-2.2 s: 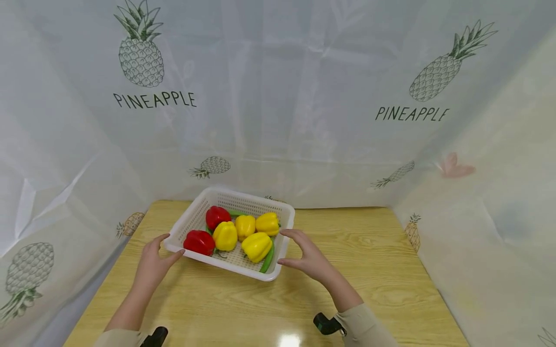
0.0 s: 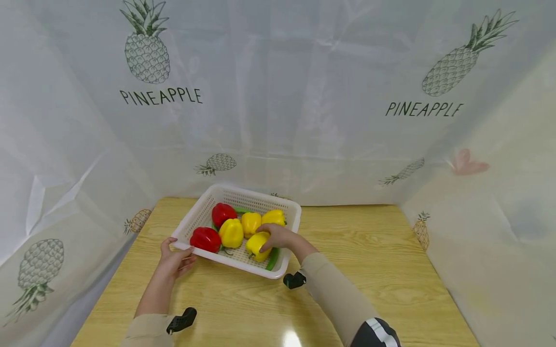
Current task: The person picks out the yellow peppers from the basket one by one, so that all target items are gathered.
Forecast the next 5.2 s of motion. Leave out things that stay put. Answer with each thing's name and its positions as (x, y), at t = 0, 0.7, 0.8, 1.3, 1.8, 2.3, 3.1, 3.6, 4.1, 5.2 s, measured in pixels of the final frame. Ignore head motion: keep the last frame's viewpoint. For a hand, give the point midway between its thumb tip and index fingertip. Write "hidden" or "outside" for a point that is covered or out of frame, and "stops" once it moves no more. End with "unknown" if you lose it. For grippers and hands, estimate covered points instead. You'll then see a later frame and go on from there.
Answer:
yellow bell pepper: (259, 247) (256, 250) (256, 250) (256, 250) (256, 250) (256, 249) (263, 241) (275, 235) (289, 227) (311, 238)
right hand: (257, 245) (254, 249) (254, 249) (252, 249) (251, 250) (252, 249) (257, 239) (272, 231) (291, 229) (312, 235)

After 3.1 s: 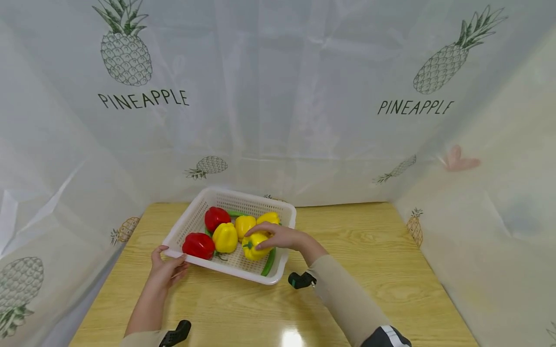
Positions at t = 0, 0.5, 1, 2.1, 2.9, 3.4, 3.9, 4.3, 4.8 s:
yellow bell pepper: (256, 247) (268, 240) (283, 232) (306, 241) (310, 245) (309, 244) (308, 238) (307, 234) (306, 231)
right hand: (250, 245) (266, 236) (284, 232) (306, 237) (308, 241) (309, 241) (307, 234) (306, 231) (306, 228)

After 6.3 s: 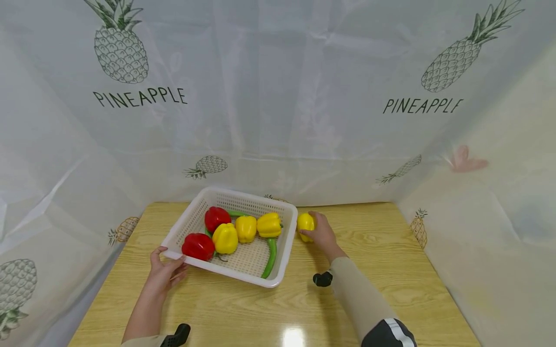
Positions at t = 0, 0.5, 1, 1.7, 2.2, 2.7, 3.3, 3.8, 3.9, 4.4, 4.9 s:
right hand: (307, 224) (306, 225) (308, 216) (292, 209) (276, 221) (272, 223) (269, 221) (266, 222) stops

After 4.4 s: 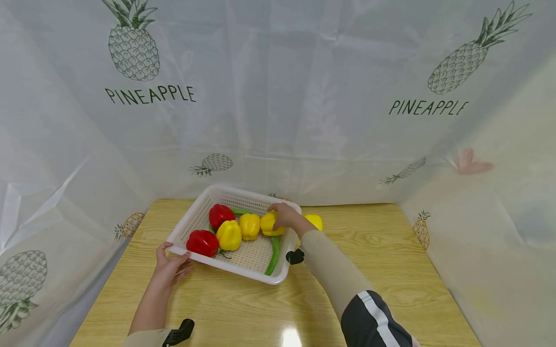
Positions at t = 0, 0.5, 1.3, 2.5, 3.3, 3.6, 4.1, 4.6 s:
yellow bell pepper: (272, 224) (272, 224) (272, 222) (290, 215) (312, 216) (320, 217) (333, 223) (340, 230)
right hand: (270, 222) (270, 224) (270, 221) (291, 214) (314, 214) (321, 215) (334, 220) (341, 228)

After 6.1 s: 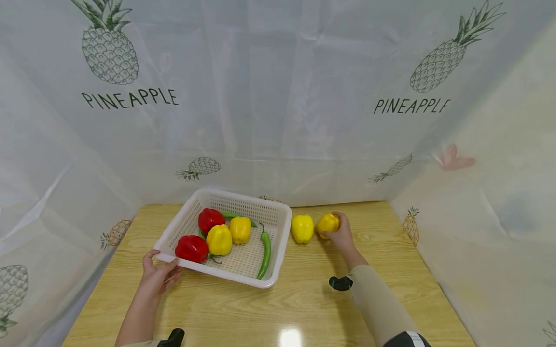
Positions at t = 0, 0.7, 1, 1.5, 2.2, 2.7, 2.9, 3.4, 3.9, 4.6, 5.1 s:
yellow bell pepper: (328, 226) (326, 227) (326, 228) (329, 233) (329, 236) (330, 240) (331, 242) (328, 239) (326, 236) stops
right hand: (331, 225) (327, 226) (327, 227) (330, 229) (335, 232) (337, 242) (335, 243) (330, 239) (329, 235) (328, 233) (328, 227)

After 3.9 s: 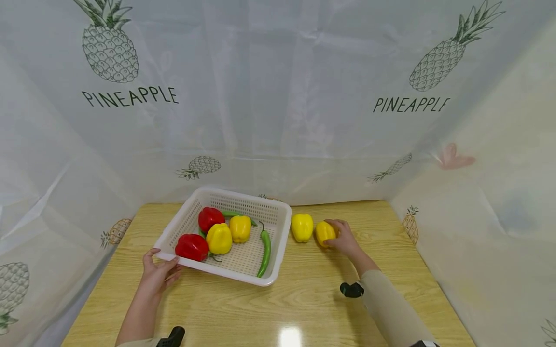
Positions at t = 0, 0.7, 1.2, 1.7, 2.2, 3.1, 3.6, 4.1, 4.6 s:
left hand: (165, 257) (163, 262) (165, 262) (167, 263) (168, 263) (166, 271) (167, 267) stops
right hand: (328, 233) (327, 231) (327, 225) (303, 217) (268, 222) (237, 234) (231, 236) (226, 236) (220, 238)

